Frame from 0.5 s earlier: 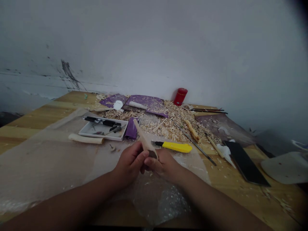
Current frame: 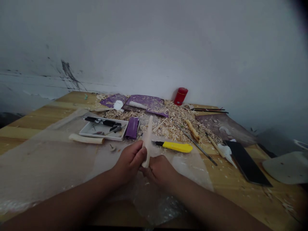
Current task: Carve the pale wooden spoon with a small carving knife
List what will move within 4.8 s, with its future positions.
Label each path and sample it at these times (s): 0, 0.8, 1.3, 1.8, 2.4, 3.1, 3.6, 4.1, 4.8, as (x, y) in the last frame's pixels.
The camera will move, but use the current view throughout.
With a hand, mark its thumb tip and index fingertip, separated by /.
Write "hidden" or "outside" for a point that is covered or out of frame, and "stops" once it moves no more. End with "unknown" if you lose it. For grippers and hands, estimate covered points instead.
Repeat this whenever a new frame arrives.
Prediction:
pale wooden spoon: (148, 141) (140, 134) (143, 140) stops
yellow utility knife: (174, 146) (167, 145) (172, 136) (161, 147) (158, 149) (157, 152) (156, 154) (157, 150) (157, 147)
left hand: (145, 148)/(147, 155) (141, 148)/(145, 138) (141, 154)/(149, 139) (144, 147)/(149, 140) (149, 153)/(151, 145) (148, 156)/(151, 151) (147, 155)/(151, 149) (145, 156)/(150, 146) (147, 158)/(145, 156)
right hand: (140, 166)/(139, 169) (166, 150)/(167, 144) (169, 138)/(167, 133) (158, 151)/(155, 145) (157, 154)/(154, 149) (156, 157)/(156, 154) (155, 158)/(156, 155) (154, 156)/(156, 150) (156, 152)/(157, 149)

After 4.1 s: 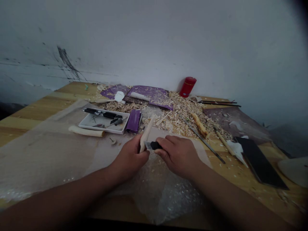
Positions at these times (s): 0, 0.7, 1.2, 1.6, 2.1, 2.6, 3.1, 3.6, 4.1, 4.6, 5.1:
yellow utility knife: (159, 146) (160, 143) (160, 143) (160, 146) (165, 139) (160, 143) (160, 143) (160, 148) (160, 143) (161, 149) (160, 150)
left hand: (147, 151)/(151, 141) (148, 154)/(146, 152) (148, 155)/(145, 152) (148, 156)/(146, 153) (149, 156)/(146, 153) (147, 156)/(146, 153) (146, 156)/(146, 154) (146, 156)/(150, 151) (147, 156)/(147, 153) (146, 156)/(151, 150) (146, 156)/(151, 150)
right hand: (156, 152)/(158, 146) (158, 148)/(159, 145) (158, 148)/(159, 143) (158, 150)/(159, 150) (163, 143)/(163, 139) (158, 148)/(160, 145) (158, 147)/(160, 142) (159, 151)/(162, 155) (159, 148)/(161, 143) (159, 153)/(161, 157) (158, 154)/(160, 155)

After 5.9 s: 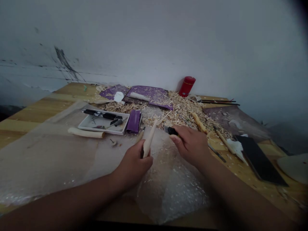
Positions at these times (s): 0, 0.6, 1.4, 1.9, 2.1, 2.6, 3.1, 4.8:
yellow utility knife: (175, 132) (161, 145) (175, 128) (169, 136) (169, 135) (170, 135) (171, 133) (159, 151)
left hand: (149, 159)/(148, 157) (149, 158)/(150, 156) (150, 159)/(148, 158) (152, 161)/(150, 158) (151, 164)/(150, 162) (155, 161)/(151, 160) (156, 163)/(153, 159) (156, 157)/(156, 154)
right hand: (171, 137)/(171, 129) (159, 151)/(161, 149) (172, 135)/(174, 132) (166, 140)/(166, 135) (169, 135)/(170, 131) (168, 139)/(168, 134) (169, 135)/(170, 130) (154, 155)/(159, 155)

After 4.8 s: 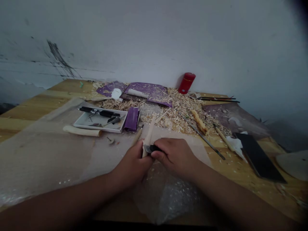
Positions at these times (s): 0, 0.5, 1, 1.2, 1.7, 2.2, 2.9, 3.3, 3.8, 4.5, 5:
yellow utility knife: (158, 149) (172, 131) (159, 152) (159, 149) (162, 142) (184, 122) (162, 143) (192, 118) (160, 149) (163, 141) (197, 115)
left hand: (155, 156)/(154, 152) (156, 160)/(150, 158) (155, 156)/(155, 152) (156, 155)/(155, 151) (154, 160)/(149, 157) (154, 161)/(148, 159) (156, 161)/(150, 158) (156, 164)/(149, 162) (157, 153)/(157, 144) (154, 153)/(152, 152) (157, 157)/(149, 158)
right hand: (153, 154)/(157, 153) (166, 133)/(170, 131) (152, 156)/(158, 157) (153, 155)/(158, 155) (157, 146)/(161, 143) (175, 127)/(178, 127) (155, 148)/(161, 144) (187, 119)/(187, 121) (156, 154)/(160, 155) (158, 144)/(164, 141) (190, 117)/(190, 120)

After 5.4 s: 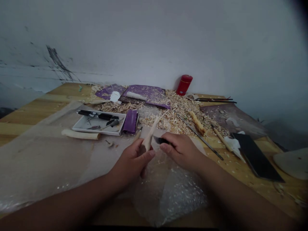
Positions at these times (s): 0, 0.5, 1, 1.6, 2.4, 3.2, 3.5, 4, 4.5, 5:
pale wooden spoon: (150, 136) (150, 139) (150, 141) (150, 141) (151, 141) (153, 145) (149, 140) (149, 141) (151, 143) (151, 144)
yellow utility knife: (167, 142) (160, 150) (175, 130) (161, 151) (169, 135) (193, 117) (175, 133) (161, 153) (162, 154) (172, 139)
left hand: (155, 150)/(153, 149) (155, 155)/(153, 152) (156, 158)/(151, 159) (157, 156)/(153, 154) (157, 158)/(154, 158) (159, 163)/(156, 160) (158, 157)/(153, 156) (157, 158)/(155, 156) (160, 166)/(158, 161) (161, 165)/(155, 167)
right hand: (161, 146)/(162, 147) (155, 155)/(159, 155) (169, 133)/(171, 131) (156, 156)/(160, 155) (165, 136)/(169, 134) (186, 118)/(187, 121) (169, 137)/(171, 139) (156, 159)/(161, 157) (157, 160)/(162, 156) (165, 145)/(166, 143)

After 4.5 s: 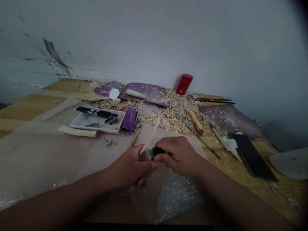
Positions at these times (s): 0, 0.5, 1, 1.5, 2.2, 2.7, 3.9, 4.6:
pale wooden spoon: (150, 141) (151, 142) (150, 143) (149, 142) (151, 144) (153, 149) (151, 140) (148, 138)
yellow utility knife: (161, 152) (171, 138) (163, 149) (163, 144) (166, 138) hidden (168, 138) (160, 147)
left hand: (159, 164)/(157, 159) (160, 163)/(154, 165) (161, 167)/(157, 166) (159, 164)/(154, 168) (160, 164)/(155, 170) (162, 173)/(156, 179) (157, 160)/(155, 161) (152, 163)/(154, 152)
right hand: (157, 158)/(161, 155) (164, 143)/(165, 142) (158, 156)/(160, 152) (157, 150)/(160, 147) (160, 143)/(161, 142) unknown

